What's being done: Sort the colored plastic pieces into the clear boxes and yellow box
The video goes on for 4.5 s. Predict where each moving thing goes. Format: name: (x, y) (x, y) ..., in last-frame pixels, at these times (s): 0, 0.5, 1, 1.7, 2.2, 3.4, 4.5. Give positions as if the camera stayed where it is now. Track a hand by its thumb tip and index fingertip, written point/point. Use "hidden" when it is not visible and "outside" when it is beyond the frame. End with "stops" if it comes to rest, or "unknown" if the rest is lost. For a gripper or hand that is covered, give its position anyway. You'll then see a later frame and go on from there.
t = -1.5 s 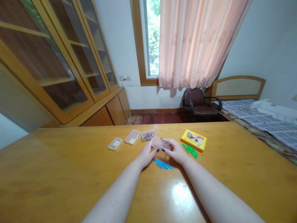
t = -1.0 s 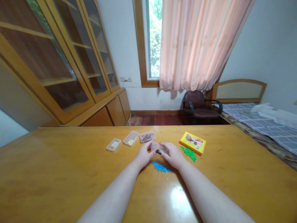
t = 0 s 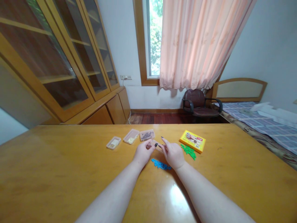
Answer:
clear hinged plastic box: (158, 147) (157, 146) (159, 147) (158, 144) (163, 144) (171, 137) (167, 140)
pile of blue plastic pieces: (161, 165) (161, 165) (161, 165) (161, 165) (161, 165) (165, 166) (159, 155)
left hand: (155, 145)/(154, 141) (153, 144)/(148, 133) (154, 145)/(153, 135) (150, 143)/(152, 138) (155, 144)/(151, 133) (168, 171)/(170, 164) (159, 157)/(162, 148)
right hand: (162, 147)/(162, 139) (161, 147)/(161, 139) (165, 142)/(165, 138) (165, 144)/(161, 143) (172, 136)/(166, 140) (176, 134)/(171, 136) (172, 135)/(169, 137)

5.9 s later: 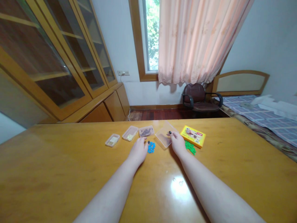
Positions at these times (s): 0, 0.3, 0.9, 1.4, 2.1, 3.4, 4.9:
left hand: (147, 142)/(147, 139) (146, 146)/(146, 144) (146, 143)/(146, 143) (138, 135)/(139, 137) (148, 145)/(147, 145) (151, 146)/(155, 142) (148, 140)/(149, 140)

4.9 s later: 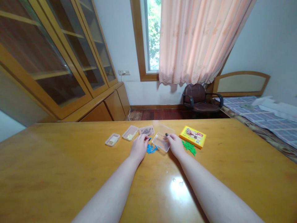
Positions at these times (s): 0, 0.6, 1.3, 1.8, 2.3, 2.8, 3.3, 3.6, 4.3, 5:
left hand: (148, 139)/(149, 140) (147, 142)/(148, 142) (149, 145)/(148, 145) (149, 144)/(148, 145) (147, 139)/(146, 141) (149, 141)/(151, 137) (150, 146)/(155, 143) (151, 148)/(157, 145) (155, 147)/(156, 147) (153, 145)/(152, 146)

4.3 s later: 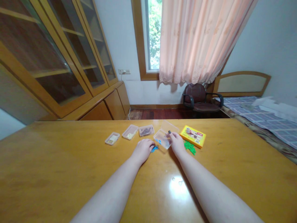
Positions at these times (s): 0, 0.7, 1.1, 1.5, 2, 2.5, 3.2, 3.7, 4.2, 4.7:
left hand: (154, 147)/(155, 146) (152, 144)/(152, 145) (151, 144)/(151, 144) (152, 146)/(151, 146) (149, 142)/(149, 143) (149, 140)/(150, 140) (152, 145)/(151, 146) (149, 140)/(151, 137) (148, 143)/(149, 143) (148, 144)/(151, 144)

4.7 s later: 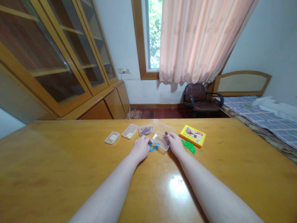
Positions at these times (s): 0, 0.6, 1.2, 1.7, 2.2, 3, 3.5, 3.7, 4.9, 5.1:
left hand: (148, 144)/(151, 143) (149, 144)/(149, 143) (150, 144)/(148, 143) (149, 139)/(151, 137) (149, 143)/(150, 142) (149, 141)/(149, 141) (147, 140)/(151, 138) (149, 143)/(153, 142) (150, 144)/(150, 144) (150, 143)/(150, 144)

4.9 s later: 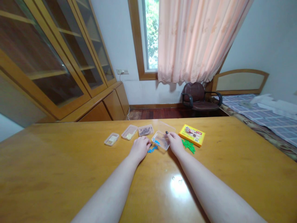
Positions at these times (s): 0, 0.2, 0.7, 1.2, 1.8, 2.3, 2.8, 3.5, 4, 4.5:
left hand: (150, 144)/(150, 145) (150, 144)/(149, 144) (149, 143)/(149, 144) (148, 139)/(150, 139) (150, 144)/(151, 142) (150, 145)/(150, 144) (150, 143)/(150, 144) (152, 142)/(154, 138) (157, 149)/(157, 149) (156, 149)/(156, 149)

